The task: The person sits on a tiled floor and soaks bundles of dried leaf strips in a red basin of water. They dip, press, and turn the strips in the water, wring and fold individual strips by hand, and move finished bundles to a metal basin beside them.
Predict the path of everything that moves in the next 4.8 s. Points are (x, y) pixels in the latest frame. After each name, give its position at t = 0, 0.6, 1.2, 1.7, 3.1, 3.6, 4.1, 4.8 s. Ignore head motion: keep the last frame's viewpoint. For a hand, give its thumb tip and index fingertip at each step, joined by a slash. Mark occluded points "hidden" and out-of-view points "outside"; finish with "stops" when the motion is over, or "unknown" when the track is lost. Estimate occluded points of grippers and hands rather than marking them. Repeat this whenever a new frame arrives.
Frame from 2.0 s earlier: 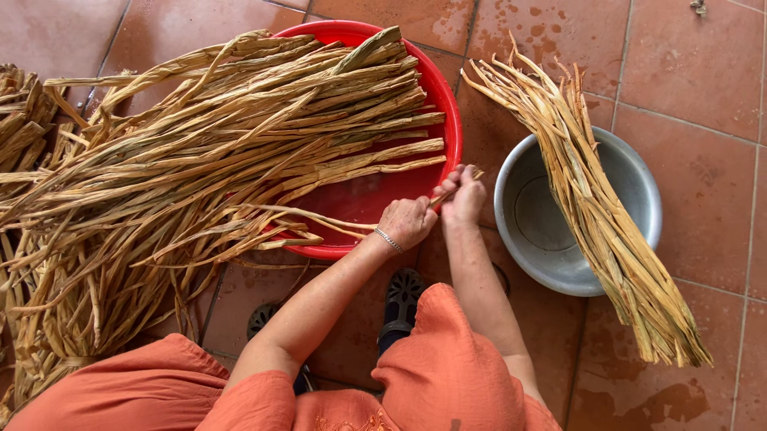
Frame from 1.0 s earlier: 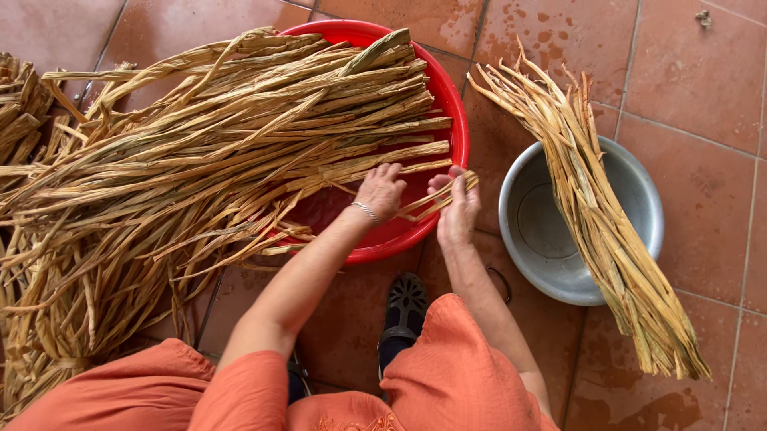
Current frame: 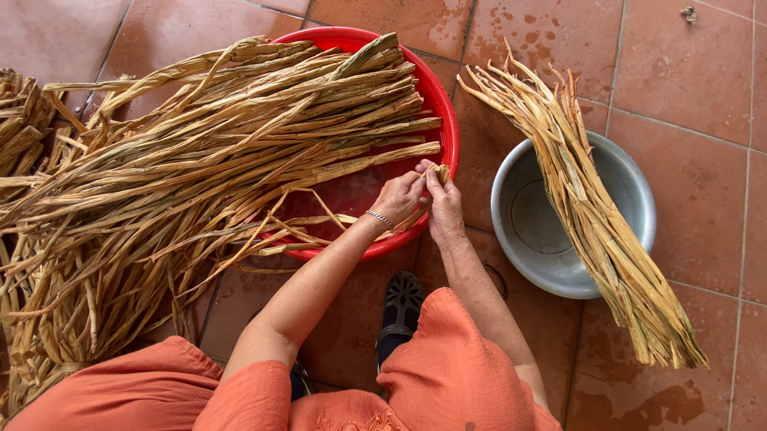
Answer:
small bunch of dried leaf strips: (401, 220) (399, 238) (438, 231) (443, 189) (406, 211) (387, 238) (377, 250) (413, 220)
left hand: (424, 179)/(425, 180) (444, 224)/(436, 227) (443, 245)/(436, 243) (412, 234)/(404, 232) (388, 201)/(387, 192) (418, 194)/(419, 190) (438, 217)/(431, 229) (443, 250)/(433, 253)
right hand: (433, 173)/(425, 166) (490, 174)/(478, 174) (557, 157)/(550, 158) (592, 139)/(589, 135) (456, 154)/(456, 158) (425, 187)/(419, 180) (459, 187)/(447, 193) (567, 158)/(558, 161)

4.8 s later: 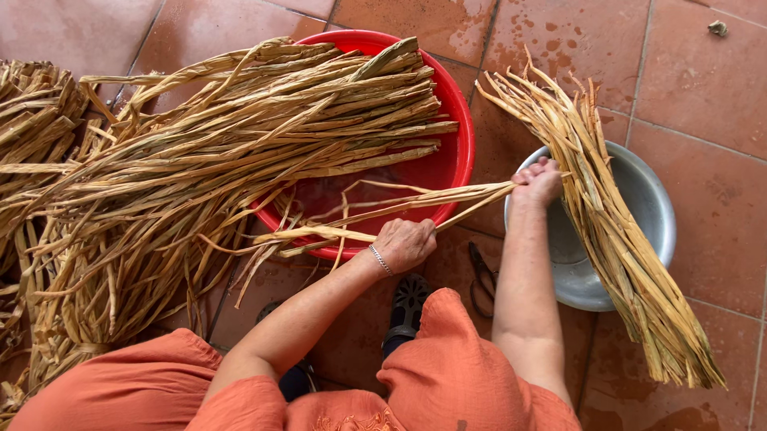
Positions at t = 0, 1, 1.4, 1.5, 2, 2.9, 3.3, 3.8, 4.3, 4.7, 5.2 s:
small bunch of dried leaf strips: (407, 206) (429, 166) (372, 197) (378, 205) (395, 204) (386, 250) (375, 246) (372, 246) (376, 246) (376, 245) (383, 250)
left hand: (431, 232)/(422, 235) (316, 189)/(316, 194) (345, 152)/(349, 148) (356, 152)/(359, 146) (372, 158)/(374, 155) (363, 190)/(366, 183) (369, 200)/(366, 202) (370, 194)/(365, 191) (385, 199)/(388, 193) (391, 203)/(390, 199) (398, 198)/(400, 187)
right hand: (553, 155)/(545, 157) (599, 121)/(585, 126) (408, 142)/(403, 143) (397, 157)/(391, 159) (430, 138)/(429, 142) (400, 193)/(397, 179) (396, 192)/(395, 190) (393, 198)/(391, 197) (396, 201)/(396, 195) (395, 205)/(395, 200) (424, 182)/(422, 179)

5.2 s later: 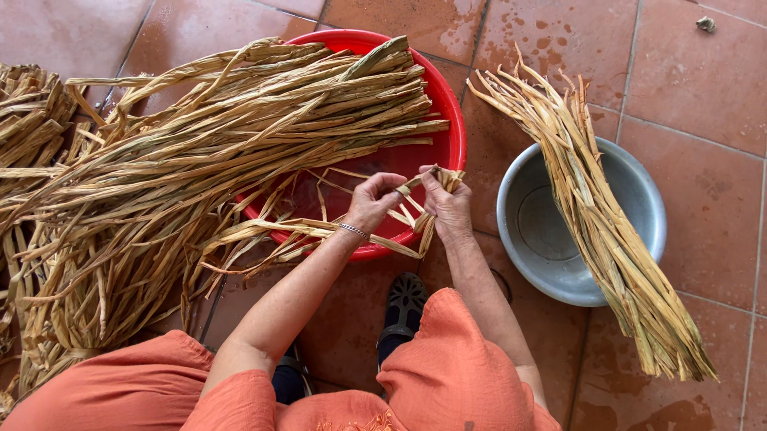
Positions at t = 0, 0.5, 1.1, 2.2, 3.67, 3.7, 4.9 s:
small bunch of dried leaf strips: (389, 242) (391, 239) (362, 226) (403, 174) (365, 184) (366, 184) (362, 190)
left hand: (402, 190)/(404, 179) (420, 186)/(421, 188) (435, 204)/(428, 207) (395, 226)/(390, 219) (310, 202)/(308, 189) (315, 200)/(315, 185) (325, 155)/(324, 147)
right hand: (429, 173)/(427, 170) (440, 168)/(426, 172) (467, 166)/(457, 173) (595, 123)/(582, 126) (410, 133)/(406, 134) (402, 137)/(398, 139) (379, 152)/(373, 154)

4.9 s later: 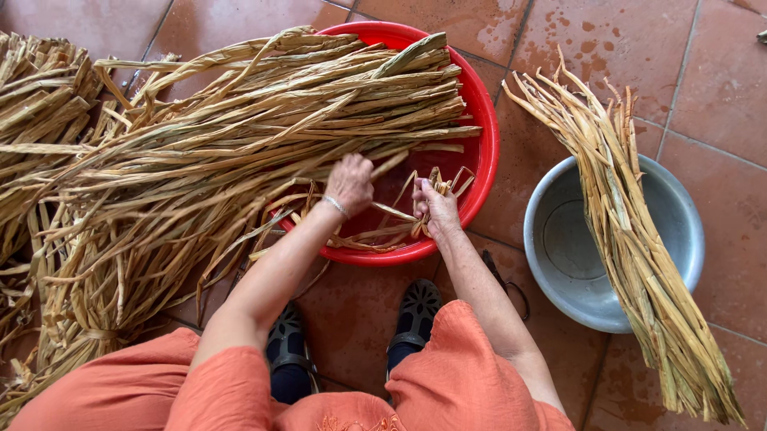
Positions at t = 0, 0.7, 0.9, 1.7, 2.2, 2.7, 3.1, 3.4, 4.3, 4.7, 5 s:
small bunch of dried leaf strips: (401, 219) (398, 222) (401, 228) (422, 230) (454, 220) (473, 210) (507, 173) (507, 184) (404, 225) (408, 229) (408, 230)
left hand: (365, 177)/(365, 169) (429, 190)/(427, 187) (437, 196)/(433, 199) (484, 241)/(476, 243) (432, 268)/(426, 262) (367, 238)/(363, 237) (405, 246)/(401, 173) (377, 224)/(382, 215) (365, 170)/(365, 166) (375, 204)/(379, 199) (371, 219)/(378, 212)
right hand: (425, 179)/(418, 180) (437, 184)/(435, 179) (446, 188)/(434, 184) (563, 183)/(556, 185) (623, 190)/(620, 188) (692, 188)/(683, 184) (695, 112)/(674, 112) (735, 128)/(691, 120) (427, 178)/(429, 182) (438, 187)/(433, 180) (451, 187)/(448, 179)

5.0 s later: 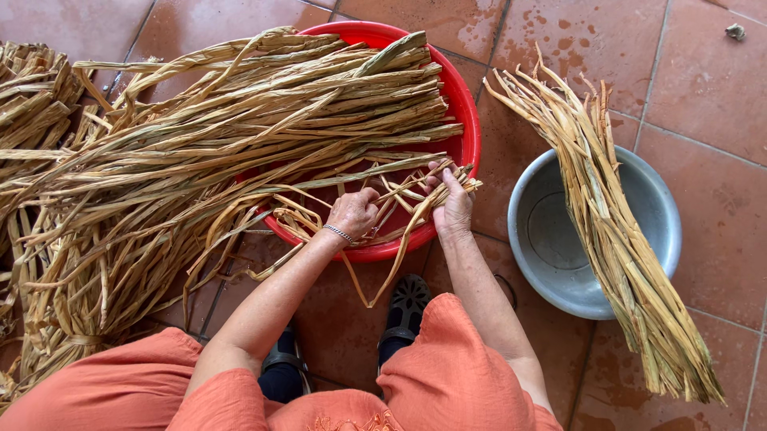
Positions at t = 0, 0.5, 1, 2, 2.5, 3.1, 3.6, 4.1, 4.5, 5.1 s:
small bunch of dried leaf strips: (407, 213) (402, 214) (411, 208) (394, 201) (397, 206) (385, 212) (359, 217) (353, 218) (364, 208) (410, 190)
left hand: (371, 203)/(377, 197) (423, 181)/(426, 172) (407, 224)/(402, 223) (357, 158)/(359, 151) (342, 154)/(338, 144) (355, 184)/(351, 177) (414, 169)/(414, 168) (439, 187)/(435, 192) (438, 203)/(430, 204) (383, 241)/(380, 237)
right hand: (448, 170)/(445, 162) (429, 176)/(425, 172) (513, 160)/(505, 162) (419, 162)/(414, 161) (445, 144)/(436, 144) (442, 146)/(439, 138) (423, 159)/(414, 157) (462, 149)/(455, 152) (502, 135)/(497, 138) (578, 125)/(573, 127)

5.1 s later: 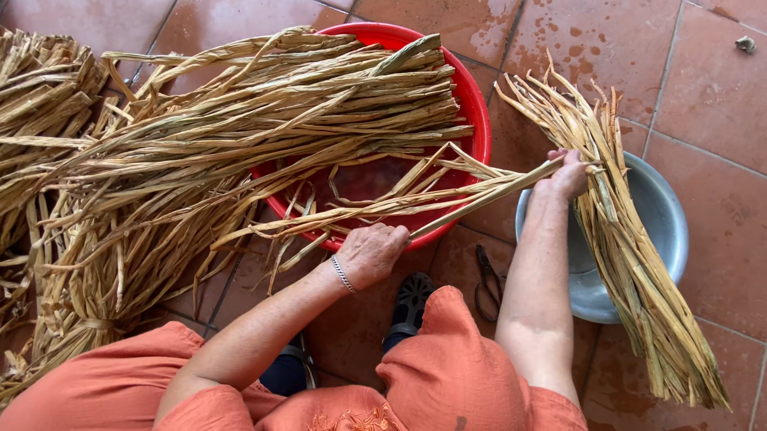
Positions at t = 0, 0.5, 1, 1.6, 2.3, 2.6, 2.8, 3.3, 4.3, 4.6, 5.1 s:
small bunch of dried leaf strips: (425, 201) (444, 189) (455, 182) (386, 220) (406, 180) (428, 167) (450, 151) (510, 120) (537, 202) (525, 215) (513, 237)
left hand: (403, 247)/(400, 243) (340, 215)/(341, 215) (406, 223)/(406, 186) (352, 221)/(351, 203) (448, 189)/(442, 154) (421, 183)/(416, 171) (359, 195)/(357, 182) (348, 97)/(346, 87) (433, 105)/(450, 84) (350, 172)/(367, 153) (285, 208)/(298, 191)
right hand: (579, 148)/(574, 150) (625, 152)/(616, 154) (574, 126)/(572, 124) (409, 211)/(404, 197) (462, 105)/(447, 124) (545, 75)/(522, 94) (683, 46)/(647, 62) unknown

